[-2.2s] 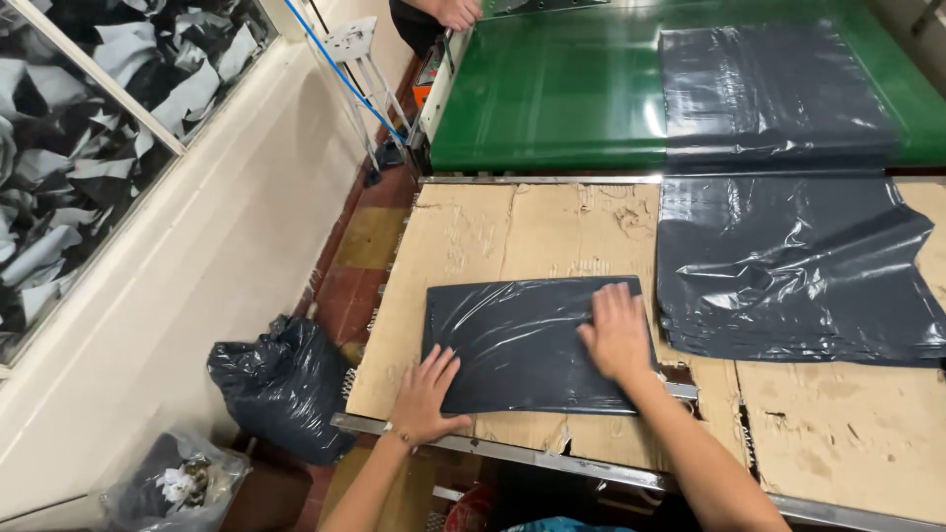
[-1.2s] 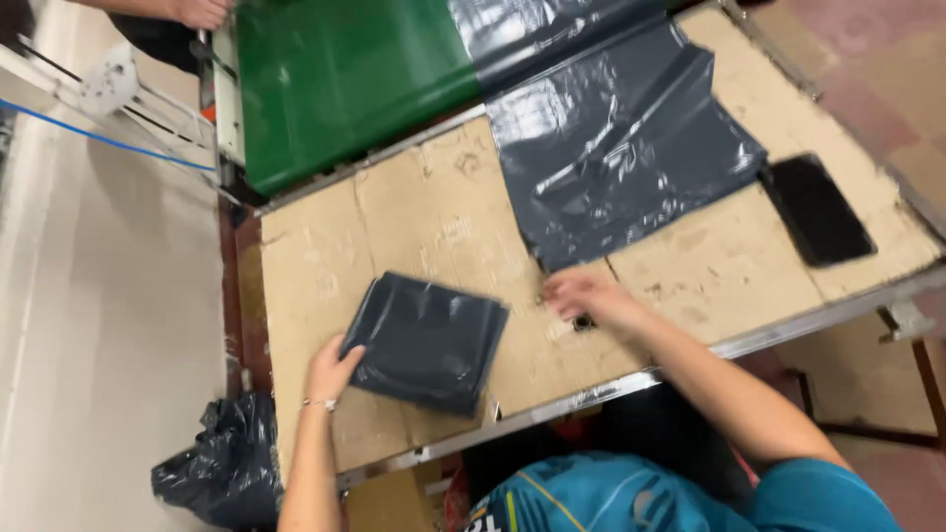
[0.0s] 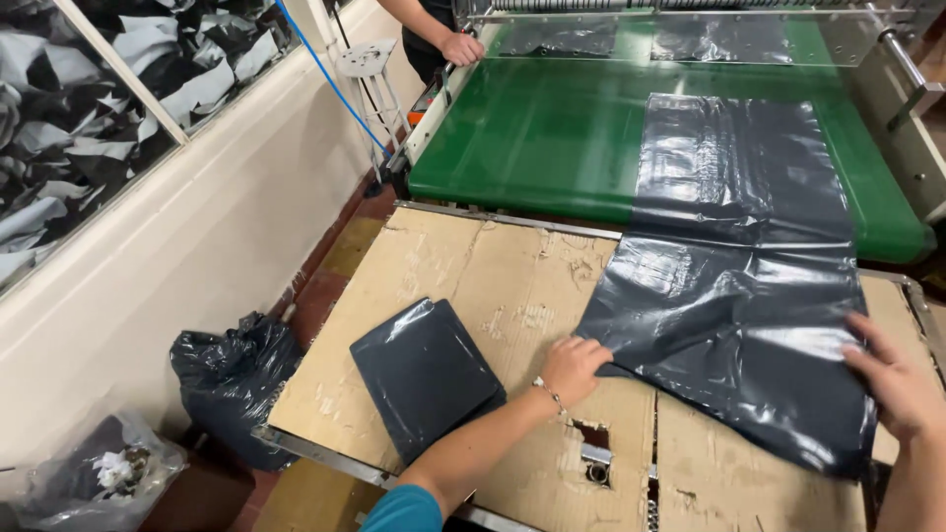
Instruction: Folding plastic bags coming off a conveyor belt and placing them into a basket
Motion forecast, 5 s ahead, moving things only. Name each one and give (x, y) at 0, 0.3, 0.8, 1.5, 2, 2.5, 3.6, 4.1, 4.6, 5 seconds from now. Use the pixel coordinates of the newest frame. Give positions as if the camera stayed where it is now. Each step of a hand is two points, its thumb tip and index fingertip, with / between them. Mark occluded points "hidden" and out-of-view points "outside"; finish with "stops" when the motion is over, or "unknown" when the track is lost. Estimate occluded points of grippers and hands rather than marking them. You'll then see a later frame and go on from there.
dark gray plastic bag: (739, 273) (731, 295) (684, 412) (689, 345) (683, 345) (689, 334) (673, 391) (732, 449) (740, 469) (748, 483)
left hand: (597, 373)/(611, 361) (577, 376)/(595, 364) outside (592, 284)/(588, 292) (588, 326)/(582, 307) (674, 398)/(685, 361) (573, 432)/(571, 419) (660, 372)/(657, 408) (694, 388)/(677, 368) (671, 437)/(664, 413)
right hand: (843, 347)/(845, 317) (805, 391)/(796, 375) outside (811, 315)/(826, 314) (780, 303)/(824, 308) (787, 271)/(807, 268) (642, 486)/(654, 421) outside outside/(743, 520) outside/(789, 519)

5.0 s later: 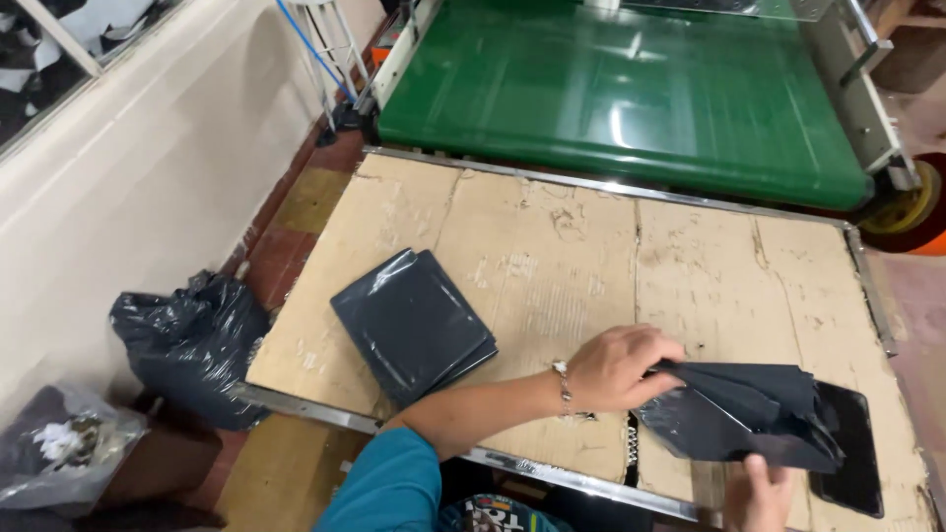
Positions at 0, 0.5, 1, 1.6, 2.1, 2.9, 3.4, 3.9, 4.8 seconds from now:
dark gray plastic bag: (414, 325) (414, 325) (387, 316) (388, 343) hidden hidden hidden hidden hidden
dark gray plastic bag: (743, 414) (522, 356) (459, 323) (464, 281) (426, 311) (419, 320) (568, 347) outside hidden
left hand: (678, 378)/(675, 356) (458, 306)/(453, 281) (360, 282)/(354, 286) (356, 264)/(388, 289) (373, 292)/(355, 275) (417, 277)/(405, 261) (537, 334)/(517, 293) (627, 459)/(623, 471) (530, 300)/(532, 302)
right hand: (751, 456)/(758, 440) (574, 391)/(584, 364) (492, 328)/(501, 310) (491, 290)/(504, 264) (468, 349)/(495, 327) (410, 377)/(427, 324) (625, 418)/(635, 415) outside (690, 358)/(707, 337)

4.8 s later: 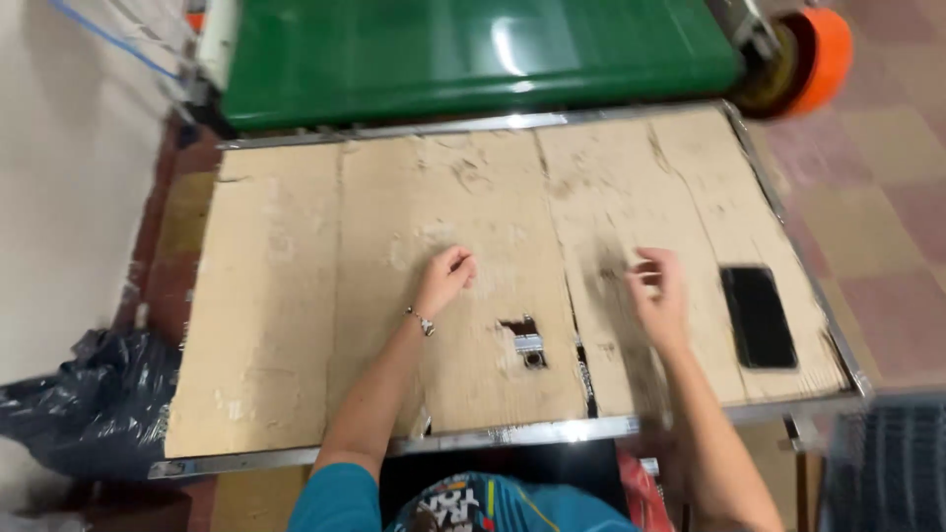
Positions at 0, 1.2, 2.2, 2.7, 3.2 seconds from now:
dark gray plastic bag: hidden (346, 75) (316, 293) (369, 247) (373, 251)
dark gray plastic bag: hidden (590, 61) (535, 193) stops
left hand: (472, 260)/(475, 262) (319, 164)/(334, 176) (213, 273)/(229, 252) (270, 363)/(268, 382) (255, 372)/(245, 391)
right hand: (637, 275)/(647, 251) (587, 159)/(585, 165) (493, 317)/(498, 309) (490, 280)/(506, 269) (507, 305)/(522, 283)

